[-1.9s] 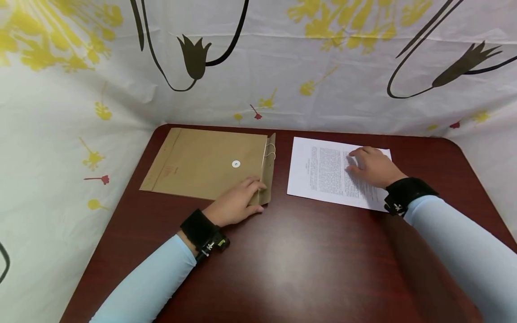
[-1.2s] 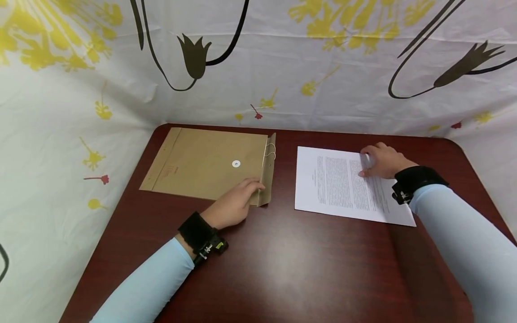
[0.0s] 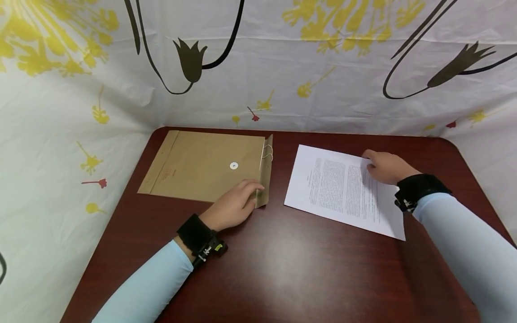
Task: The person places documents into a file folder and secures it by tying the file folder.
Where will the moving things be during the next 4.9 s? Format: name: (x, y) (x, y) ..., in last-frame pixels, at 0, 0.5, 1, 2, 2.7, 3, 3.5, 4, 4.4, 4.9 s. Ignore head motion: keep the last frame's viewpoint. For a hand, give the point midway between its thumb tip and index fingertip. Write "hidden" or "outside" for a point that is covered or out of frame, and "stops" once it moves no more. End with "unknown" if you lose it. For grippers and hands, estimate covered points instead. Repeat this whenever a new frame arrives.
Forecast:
stack of white printed documents: (342, 188) (344, 176) (328, 165) (310, 175) (314, 188) (315, 171) (303, 176) (299, 184) (302, 183) (315, 171)
left hand: (262, 195) (265, 193) (280, 196) (270, 181) (264, 181) (257, 174) (263, 184) (265, 187) (267, 186) (257, 184)
right hand: (370, 163) (383, 170) (365, 175) (355, 184) (375, 178) (380, 174) (362, 188) (349, 194) (347, 191) (362, 182)

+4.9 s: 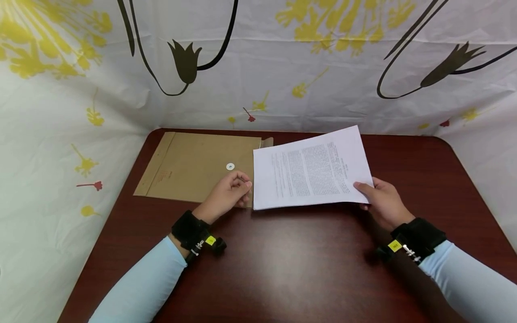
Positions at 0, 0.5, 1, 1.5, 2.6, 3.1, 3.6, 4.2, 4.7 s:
stack of white printed documents: (311, 171) (315, 172) (310, 167) (304, 160) (285, 166) (277, 170) (272, 170) (268, 171) (267, 172)
left hand: (253, 184) (257, 201) stops
right hand: (357, 181) (363, 180) (356, 174) (345, 170) (324, 176) (331, 185) (318, 187) (293, 187) (284, 188)

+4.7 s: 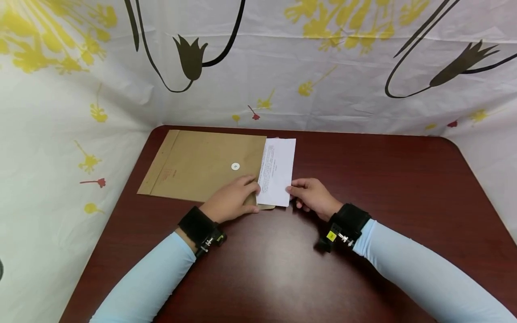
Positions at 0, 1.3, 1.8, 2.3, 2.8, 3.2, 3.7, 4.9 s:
stack of white printed documents: (272, 171) (271, 170) (271, 170) (273, 171) (270, 170) (267, 165) (264, 163) hidden
brown string-tie file envelope: (211, 166) (207, 168) (206, 170) (214, 172) (216, 172) (215, 172) (212, 172) (220, 181)
left hand: (261, 204) (259, 200) (258, 199) (263, 203) (266, 203) (266, 204) (265, 200) (262, 188)
right hand: (289, 188) (286, 186) (288, 187) (282, 188) (272, 189) (269, 188) (266, 186) (272, 197)

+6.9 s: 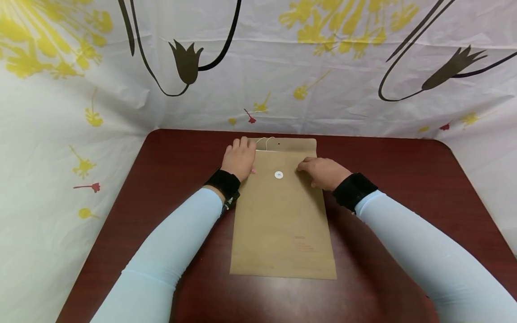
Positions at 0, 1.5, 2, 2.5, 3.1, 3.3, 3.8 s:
right hand: (309, 178) (284, 145) (285, 156) (286, 161) (289, 184) (291, 198) (296, 174)

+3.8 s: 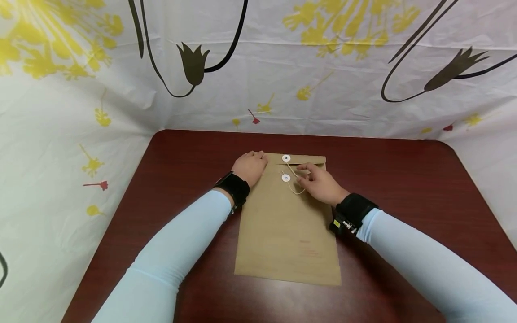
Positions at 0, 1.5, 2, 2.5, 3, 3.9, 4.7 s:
left hand: (268, 164) (279, 170) (287, 178) (285, 179) (288, 177) (283, 169) (280, 171)
right hand: (300, 174) (307, 186) (306, 187) (306, 187) (293, 191) (285, 189) (295, 172)

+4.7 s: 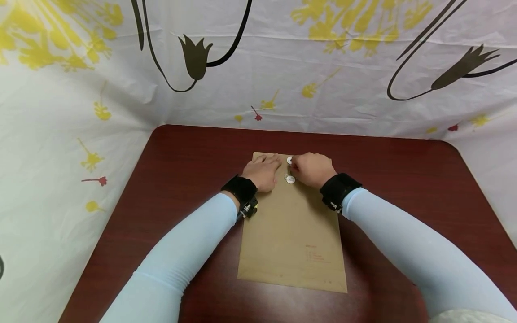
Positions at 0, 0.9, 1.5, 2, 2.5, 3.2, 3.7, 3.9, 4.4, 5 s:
right hand: (298, 171) (309, 190) (307, 195) (290, 189) (287, 176) (301, 183) (290, 186) (289, 178) (302, 175) (303, 188)

